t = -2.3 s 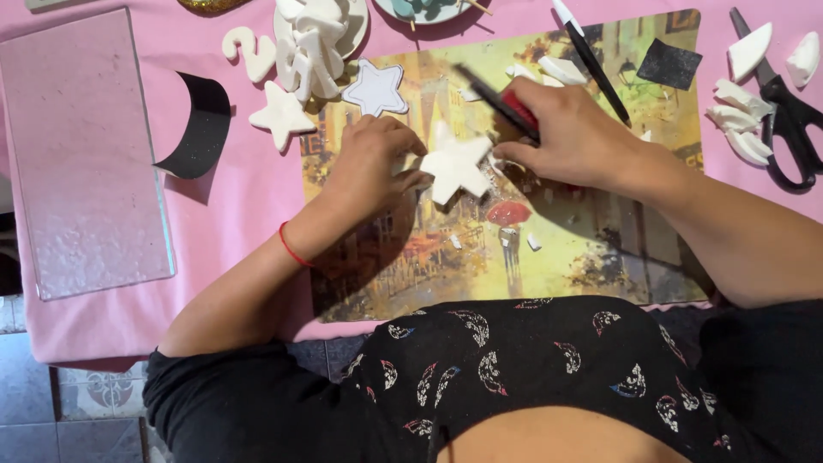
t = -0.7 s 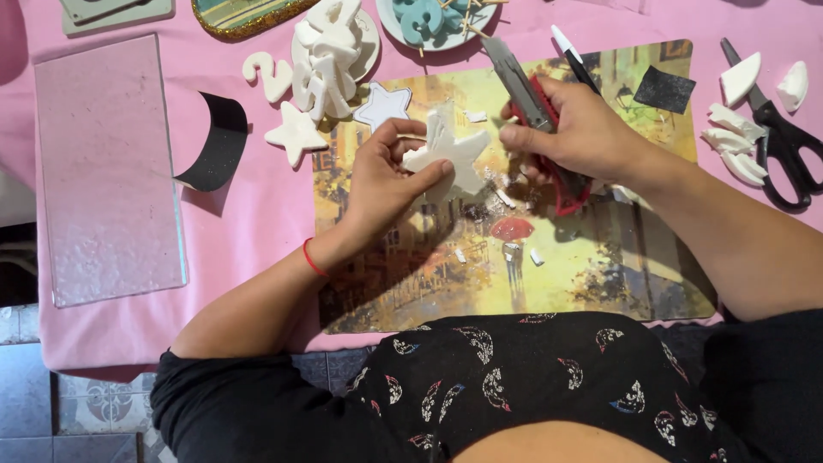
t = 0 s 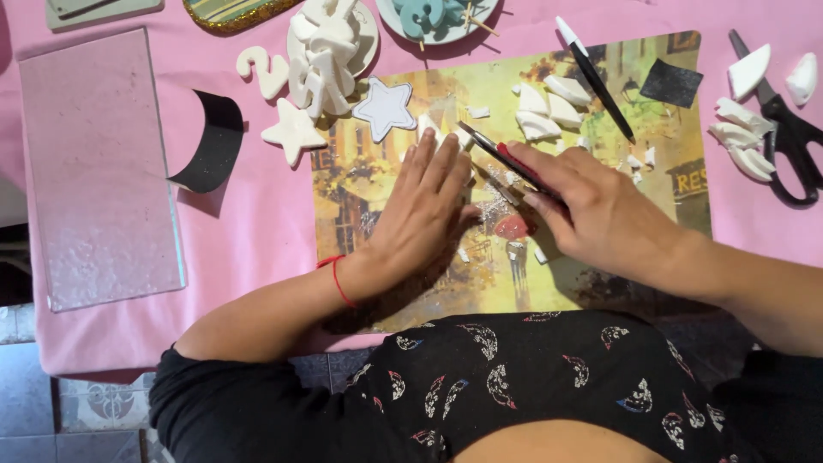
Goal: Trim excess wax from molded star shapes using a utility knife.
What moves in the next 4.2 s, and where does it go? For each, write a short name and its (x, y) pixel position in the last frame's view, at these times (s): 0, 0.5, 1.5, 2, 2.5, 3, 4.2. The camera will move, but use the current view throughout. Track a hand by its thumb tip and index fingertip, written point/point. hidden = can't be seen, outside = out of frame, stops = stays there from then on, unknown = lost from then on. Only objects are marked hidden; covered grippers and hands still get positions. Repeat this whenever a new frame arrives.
red and black utility knife: (517, 168) (518, 167) (515, 167) (515, 167) (530, 155) (543, 145) (545, 124)
left hand: (483, 208)/(467, 149) (463, 197)/(462, 152) (460, 197)/(463, 153) (462, 193)/(461, 150) (470, 179)/(456, 143) (468, 183)/(449, 136) (481, 205)/(449, 102)
right hand: (536, 200)/(513, 143) (536, 199)/(516, 147) (531, 195)/(510, 143) (531, 200)/(512, 144) (547, 190)/(532, 129) (552, 169)/(532, 120) (543, 146)/(546, 124)

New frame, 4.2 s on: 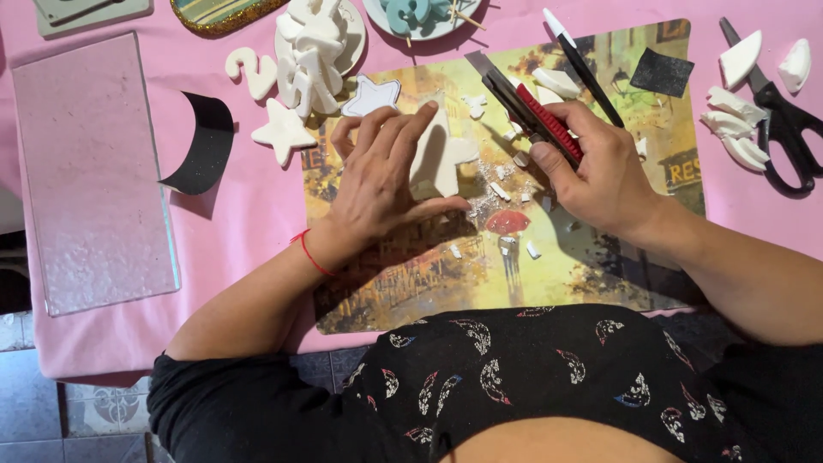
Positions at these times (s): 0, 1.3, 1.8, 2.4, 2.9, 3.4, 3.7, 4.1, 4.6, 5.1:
rough white wax star: (440, 152) (441, 137) (439, 133) (438, 135) (445, 142) stops
red and black utility knife: (535, 121) (542, 101) (538, 102) (538, 107) (524, 146) (522, 159) (536, 133) (520, 182) (522, 168) (521, 186)
left hand: (472, 204)/(435, 101) (443, 174)/(419, 115) (442, 184)/(415, 113) (447, 194)/(413, 121) (444, 184)/(450, 163) (441, 189)/(453, 162) (458, 188)/(448, 166) (452, 187)/(461, 160) (463, 194)/(463, 164) (453, 179)/(462, 159)
right hand: (534, 143)/(536, 120) (537, 130)/(542, 107) (537, 128)/(545, 95) (537, 130)/(543, 92) (537, 173)/(516, 120) (539, 187)/(529, 127) (543, 158)/(539, 129) (531, 211)/(508, 143) (530, 197)/(523, 128) (534, 211)/(501, 151)

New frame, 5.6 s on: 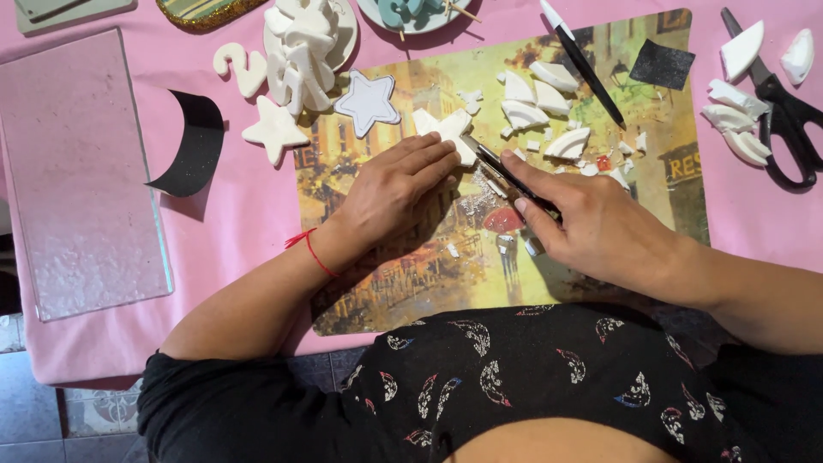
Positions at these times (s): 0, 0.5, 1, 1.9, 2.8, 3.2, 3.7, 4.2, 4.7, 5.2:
red and black utility knife: (518, 183) (518, 183) (517, 182) (530, 143) (516, 181) (513, 181) (506, 178) (504, 180) (512, 178) (513, 166)
left hand: (447, 180)/(455, 152) (445, 179)/(455, 151) (446, 182)/(455, 152) (462, 199)/(456, 161) (446, 185)/(453, 153) (448, 186)/(455, 156) (447, 188)/(454, 156) (447, 192)/(454, 158) (448, 177)/(452, 157) (451, 167)/(450, 155)
right hand: (531, 209)/(504, 155) (531, 207)/(503, 156) (532, 210)/(503, 156) (525, 172)/(532, 113) (530, 200)/(505, 156) (528, 201)/(503, 156) (524, 201)/(503, 156) (521, 200)/(500, 156) (526, 206)/(507, 155) (523, 195)/(505, 140)

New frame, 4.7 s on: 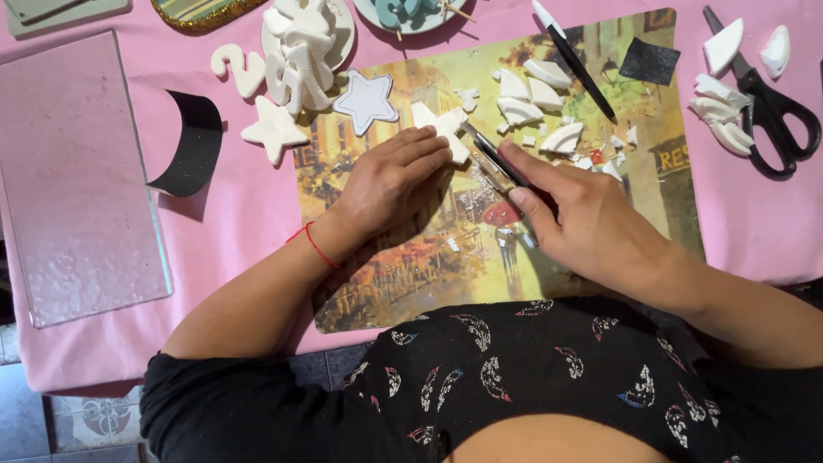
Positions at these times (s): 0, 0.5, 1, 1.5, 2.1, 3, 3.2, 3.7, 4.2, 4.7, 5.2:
red and black utility knife: (509, 171) (510, 159) (499, 178) (487, 192) (481, 192) (476, 193) (477, 194) (477, 194) (477, 194) (484, 200) (526, 141)
left hand: (445, 171)/(449, 151) (449, 161)/(447, 149) (443, 164)/(438, 142) (445, 163)/(441, 132) (445, 162)/(443, 132) (445, 162)/(442, 136) (444, 163)/(441, 139) (444, 161)/(440, 135) (444, 162)/(437, 142) (443, 160)/(439, 134) (448, 173)/(445, 157)
right hand: (524, 198)/(505, 148) (521, 187)/(502, 133) (516, 211)/(503, 151) (499, 220)/(490, 162) (489, 222)/(488, 160) (484, 229)/(488, 166) (490, 234)/(490, 168) (494, 235)/(492, 168) (493, 232)/(489, 168) (501, 239)/(498, 180) (488, 190)/(510, 158)

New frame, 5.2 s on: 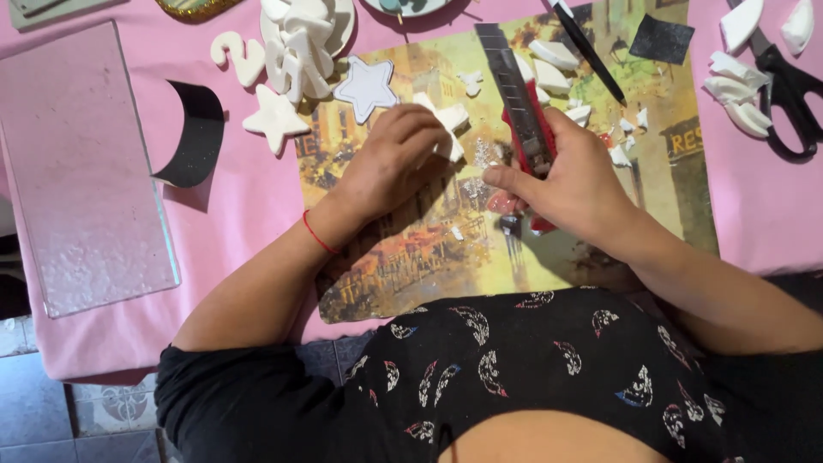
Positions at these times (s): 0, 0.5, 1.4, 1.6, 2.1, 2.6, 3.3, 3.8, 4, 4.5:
rough white wax star: (435, 126) (445, 137) (442, 129) (449, 132) (452, 123) (452, 100) (451, 100) (458, 97) (451, 102) (445, 101)
red and black utility knife: (525, 129) (511, 104) (542, 89) (549, 74) (553, 72) (548, 79) (540, 81) (533, 90) (524, 96) (547, 73)
left hand: (447, 163)/(444, 146) (455, 165)/(462, 163) (444, 176)/(450, 156) (445, 175)/(446, 157) (424, 137)/(392, 76) (419, 135)/(415, 103) (423, 136)/(411, 92) (431, 141)/(420, 113) (440, 133)/(424, 107) (422, 129)/(415, 101)
right hand: (485, 179)/(509, 146) (468, 168)/(497, 139) (516, 143)/(530, 123) (504, 140)/(508, 121) (503, 126)/(528, 116) (494, 131)/(536, 134) (490, 136)/(526, 134) (485, 145)/(517, 138) (470, 148)/(500, 134) (495, 130)/(518, 114)

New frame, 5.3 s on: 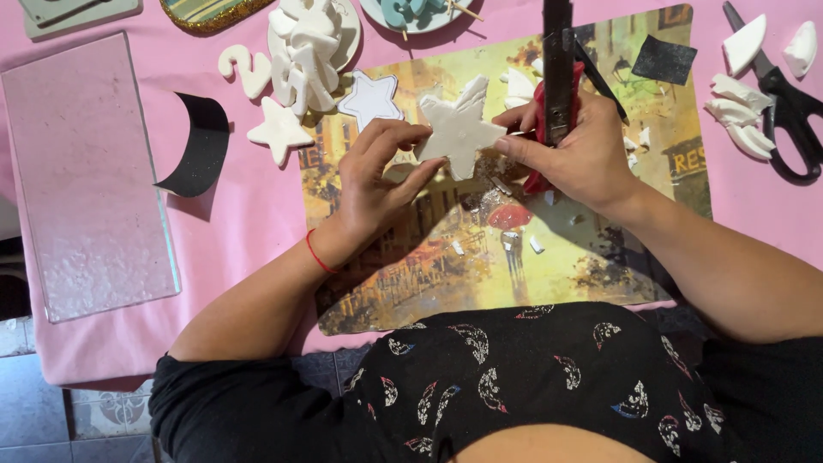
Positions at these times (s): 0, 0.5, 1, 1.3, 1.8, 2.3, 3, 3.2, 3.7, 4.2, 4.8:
rough white wax star: (458, 131) (445, 127) stops
red and black utility knife: (556, 93) (568, 82) (519, 142) (501, 187) (495, 190) (491, 190) (491, 192) (490, 193) stops
left hand: (442, 162)/(428, 132) (442, 161)/(418, 146) (436, 177)/(433, 100) (428, 171)/(440, 112) (429, 167)/(440, 114) stops
right hand: (502, 149)/(528, 142) (510, 123)/(528, 110) (514, 176)/(503, 113) (509, 211)/(487, 157) (501, 212)/(479, 159) (500, 213)/(474, 158) (498, 214)/(476, 154) (496, 215)/(475, 159) (486, 216)/(475, 155) (485, 220)/(480, 154) (514, 231)/(487, 158)

